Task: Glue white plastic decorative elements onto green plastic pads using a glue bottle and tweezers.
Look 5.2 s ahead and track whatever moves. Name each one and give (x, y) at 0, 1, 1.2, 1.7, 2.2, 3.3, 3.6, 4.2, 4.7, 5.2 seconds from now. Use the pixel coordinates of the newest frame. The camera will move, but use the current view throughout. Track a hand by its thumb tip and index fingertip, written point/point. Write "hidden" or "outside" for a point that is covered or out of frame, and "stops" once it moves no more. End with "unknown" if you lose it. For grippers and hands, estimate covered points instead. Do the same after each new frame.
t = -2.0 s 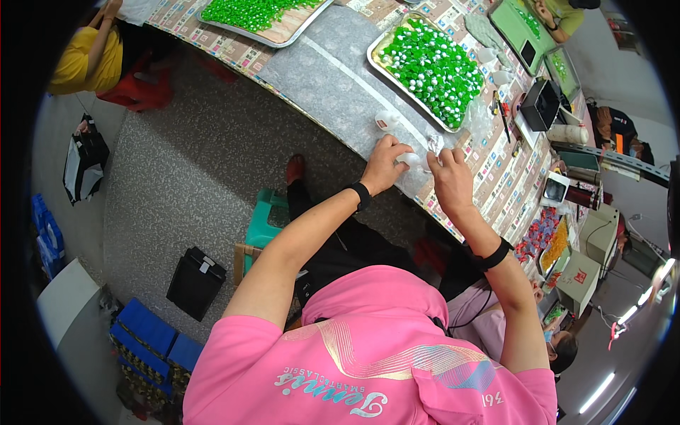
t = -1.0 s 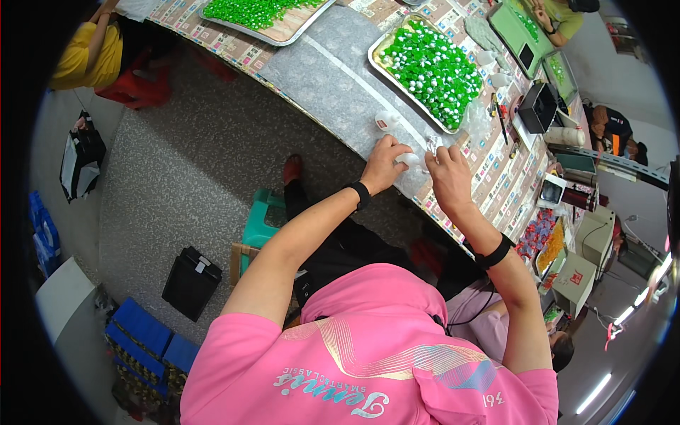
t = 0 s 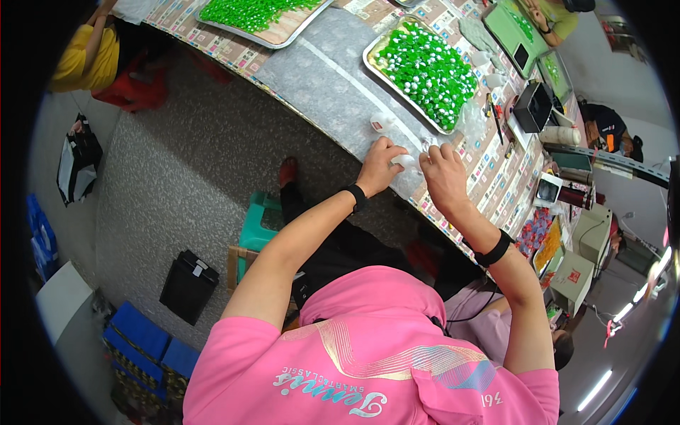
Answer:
small white glue bottle: (404, 161) (399, 161) (397, 160) (390, 158) (388, 159) (394, 164) (402, 171) (407, 177) (412, 186) (417, 188)
white plastic glue bottle: hidden (445, 173) (454, 176) (458, 174) stops
tiny translucent nozzle cap: hidden hidden hidden hidden (435, 192) (415, 173) (417, 174) hidden hidden hidden
left hand: (401, 169)/(405, 156) (397, 167)/(401, 153) (396, 169)/(400, 154) (390, 169)/(396, 154) (388, 170)/(394, 155) (392, 172)/(401, 160) (396, 177)/(406, 165) (398, 182)/(412, 172) (402, 195)/(417, 185) (407, 196)/(422, 185)
right hand: (428, 166)/(428, 160) (438, 183)/(445, 169) (443, 182)/(454, 171) (444, 175)/(457, 169) (434, 198)/(441, 194) (417, 182)/(423, 174) (417, 184)/(422, 176) (423, 187)/(425, 179) (430, 194)/(430, 184) (434, 197)/(435, 187)

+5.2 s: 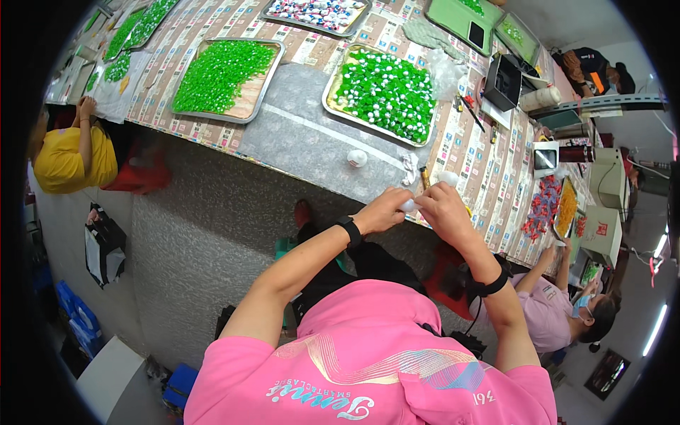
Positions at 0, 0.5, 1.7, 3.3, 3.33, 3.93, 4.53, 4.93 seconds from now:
small white glue bottle: (408, 205) (412, 210) (411, 221) (413, 219) (412, 218) (399, 204) (388, 184) (385, 185)
yellow-handled pliers: (467, 210) (467, 210) (467, 210) (467, 210) (467, 210) (467, 210) (452, 201) (446, 206)
left hand: (401, 216)/(412, 201) (405, 218)/(414, 204) (415, 224)/(416, 213) (415, 221)/(416, 211) (414, 220)/(415, 211) (403, 210)/(403, 198) (388, 192)/(387, 179) (358, 202)/(357, 177)
right hand: (422, 211)/(420, 202) (423, 214)/(425, 206) (424, 223)/(427, 216) (422, 221)/(428, 216) (421, 220)/(428, 216) (425, 212)/(432, 208) (451, 203)/(458, 193) (441, 215)/(450, 208)

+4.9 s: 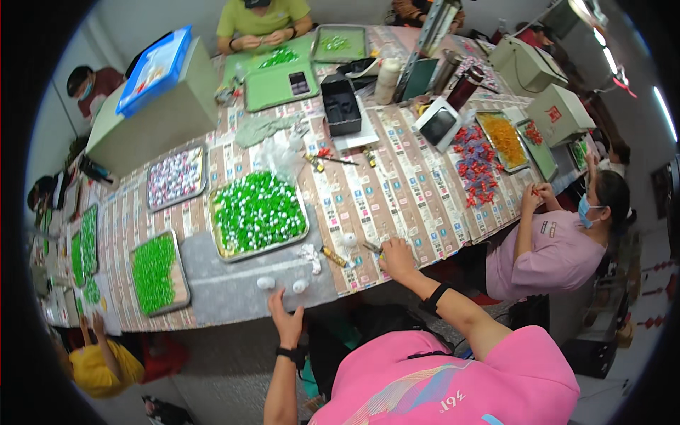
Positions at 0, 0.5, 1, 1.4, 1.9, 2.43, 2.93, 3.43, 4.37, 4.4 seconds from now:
small white glue bottle with red label: (266, 283) (266, 283) (266, 283) (266, 283) (266, 283) (266, 283) (266, 283) (265, 281) (265, 324) (264, 325)
yellow-handled pliers: (378, 252) (414, 206) (434, 108) (428, 102) (423, 114) (428, 109) (412, 103) stops
left hand: (300, 307)/(283, 291) (276, 338)/(268, 328) (290, 370)/(283, 366) (299, 379)/(294, 379) (297, 380)/(292, 379) (286, 350)/(279, 346) (278, 299)/(260, 287) (280, 283)/(265, 272) (278, 325)/(266, 314) (278, 326)/(266, 316)
right hand: (382, 260)/(385, 249) (407, 210)/(410, 211) (435, 104)/(433, 104) (432, 94)/(430, 95) (426, 109)/(428, 108) (435, 98)/(435, 100) (423, 134)/(420, 130) (339, 288)/(332, 279) (354, 244)/(361, 227) (353, 244)/(360, 227)

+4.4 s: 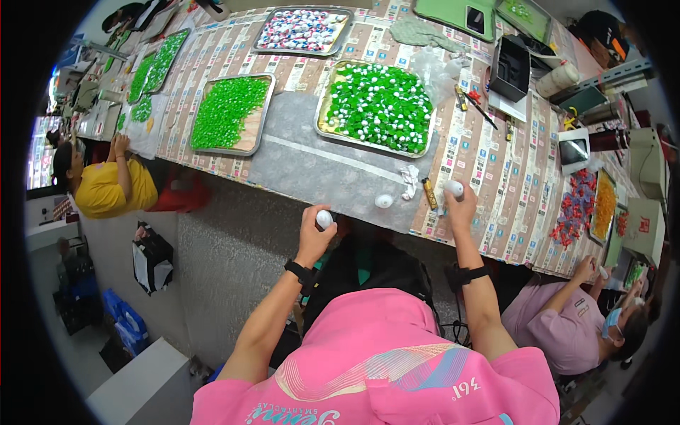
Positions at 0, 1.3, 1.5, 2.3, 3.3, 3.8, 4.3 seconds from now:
white plastic glue bottle: (455, 188) (134, 285) (125, 294) (119, 318) (137, 286) (177, 247) (179, 243)
small white glue bottle with red label: (324, 219) (142, 285) (133, 293) (121, 316) (130, 281) (159, 241) (166, 243)
left hand: (333, 226)/(328, 209) (156, 281)/(150, 272) (146, 289)/(142, 282) (131, 316)/(130, 310) (149, 286)/(151, 274) (183, 253)/(188, 238) (191, 256)/(194, 241)
right hand: (447, 193)/(462, 183) (149, 285)/(141, 274) (138, 294)/(132, 286) (126, 322)/(123, 308) (141, 292)/(139, 265) (419, 241)/(426, 232) (464, 228)/(475, 228)

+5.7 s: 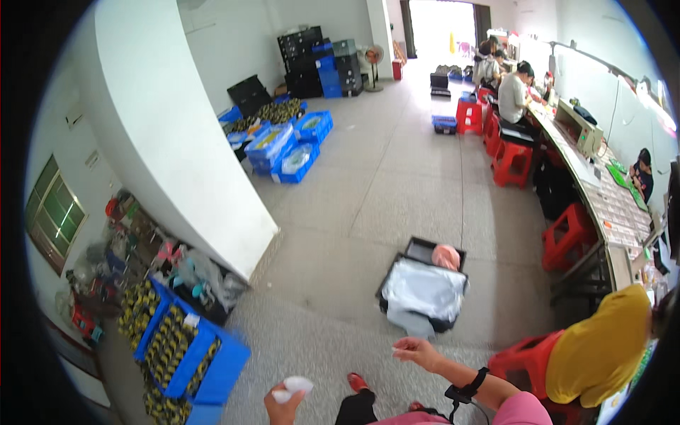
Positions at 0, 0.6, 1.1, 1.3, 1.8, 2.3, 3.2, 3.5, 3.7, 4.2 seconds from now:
white plastic glue bottle: (299, 385) (292, 194) (304, 142) (314, 119) (353, 86) (357, 76) (380, 62) (391, 56) (398, 54) (399, 52)
small white glue bottle with red label: (282, 396) (279, 198) (295, 143) (307, 121) (348, 86) (353, 76) (377, 62) (388, 56) (395, 54) (397, 52)
tiny translucent nozzle cap: (395, 348) (365, 216) (353, 143) (360, 125) (388, 101) (385, 82) (397, 66) (409, 66) (414, 64) (414, 57)
left hand: (304, 391)/(297, 383) (290, 199)/(289, 195) (304, 142)/(302, 142) (315, 120)/(314, 120) (353, 87)/(352, 86) (358, 76)/(357, 77) (380, 62)/(379, 62) (391, 56)/(391, 56) (398, 54)/(398, 54) (399, 52)/(399, 52)
right hand: (396, 350)/(394, 345) (365, 216)/(366, 217) (353, 142)/(354, 144) (360, 124)/(361, 127) (387, 100)/(388, 102) (385, 81)/(385, 83) (397, 65)/(397, 66) (408, 65)/(409, 66) (413, 63)/(414, 64) (414, 56)/(414, 57)

